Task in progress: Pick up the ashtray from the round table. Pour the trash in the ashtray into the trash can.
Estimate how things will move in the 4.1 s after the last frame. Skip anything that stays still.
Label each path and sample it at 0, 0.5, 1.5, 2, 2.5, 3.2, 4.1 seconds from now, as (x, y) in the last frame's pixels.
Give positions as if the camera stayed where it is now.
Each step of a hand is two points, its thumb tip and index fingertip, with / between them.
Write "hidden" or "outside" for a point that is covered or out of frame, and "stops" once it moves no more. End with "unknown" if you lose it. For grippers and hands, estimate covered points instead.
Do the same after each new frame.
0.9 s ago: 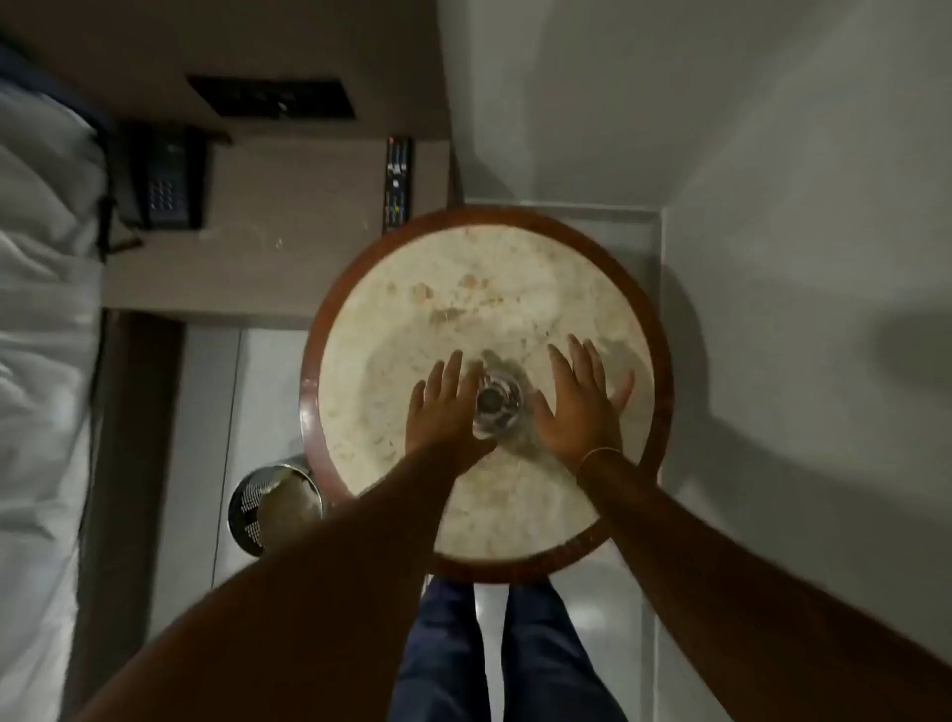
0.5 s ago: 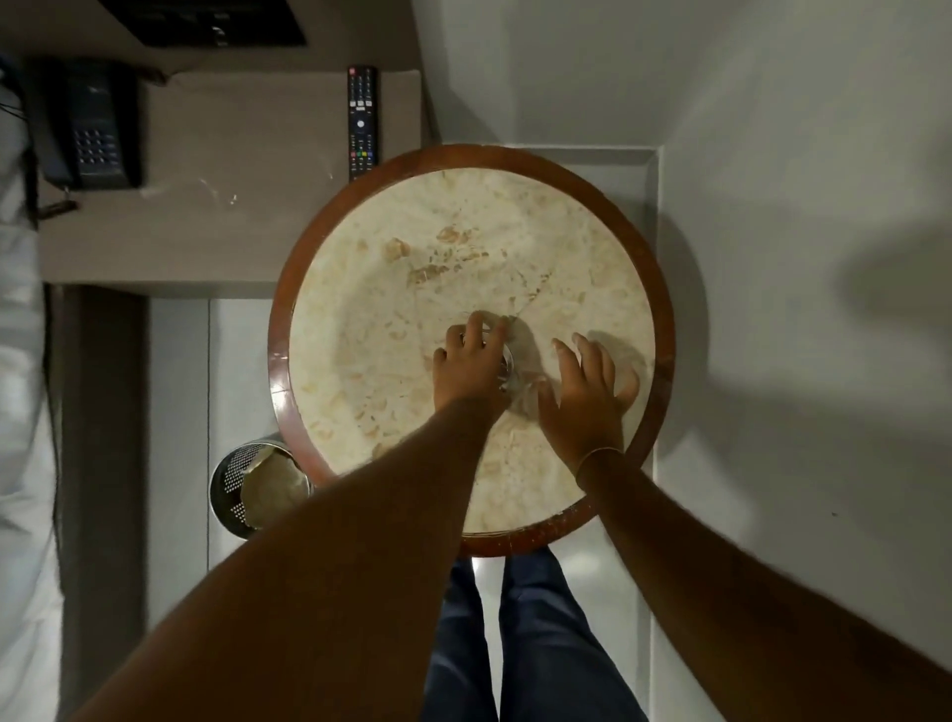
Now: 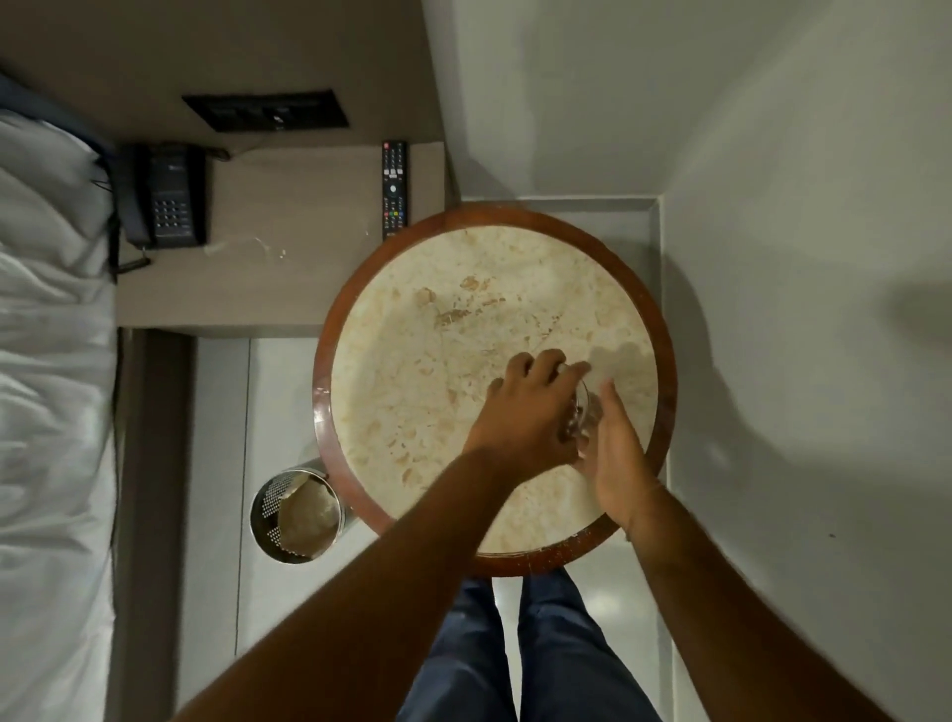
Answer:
steel ashtray bowl: (577, 415) (578, 410) (305, 483) (251, 533) (243, 562) (256, 559) (257, 568)
shiny ashtray lid with center hole: (571, 409) (571, 408) (317, 607) (340, 649) (355, 628) stops
left hand: (578, 445)/(581, 363) (586, 454)/(571, 349) (352, 597)/(304, 569) (364, 630)/(317, 624) (362, 616)/(340, 612) (364, 620)/(340, 618) (351, 618)/(345, 608)
right hand: (601, 379)/(563, 386) (580, 353)/(528, 369) (285, 447)/(270, 477) (223, 521)/(237, 510) (235, 596)/(223, 530) (259, 587)/(244, 540) (261, 597)/(244, 552)

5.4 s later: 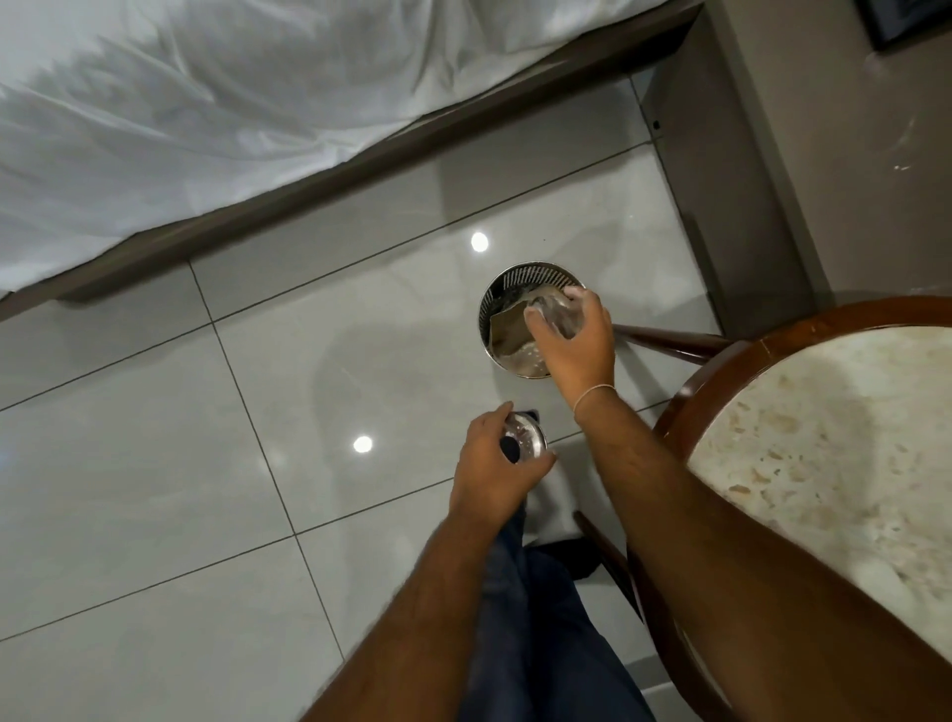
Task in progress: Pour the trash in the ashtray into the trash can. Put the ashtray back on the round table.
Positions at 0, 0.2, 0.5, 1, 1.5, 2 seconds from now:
steel ashtray bowl: (555, 314) (573, 330) (668, 362) (853, 515) outside outside
shiny ashtray lid with center hole: (518, 441) (537, 385) (630, 354) (860, 511) outside outside
left hand: (553, 457)/(509, 404) (579, 409)/(522, 345) (678, 396)/(627, 302) (869, 576)/(900, 463) (933, 650)/outside (930, 654)/outside
right hand: (525, 311)/(552, 298) (593, 297)/(567, 309) (718, 335)/(648, 337) (901, 492)/(816, 461) (943, 660)/(881, 624) (942, 715)/(923, 709)

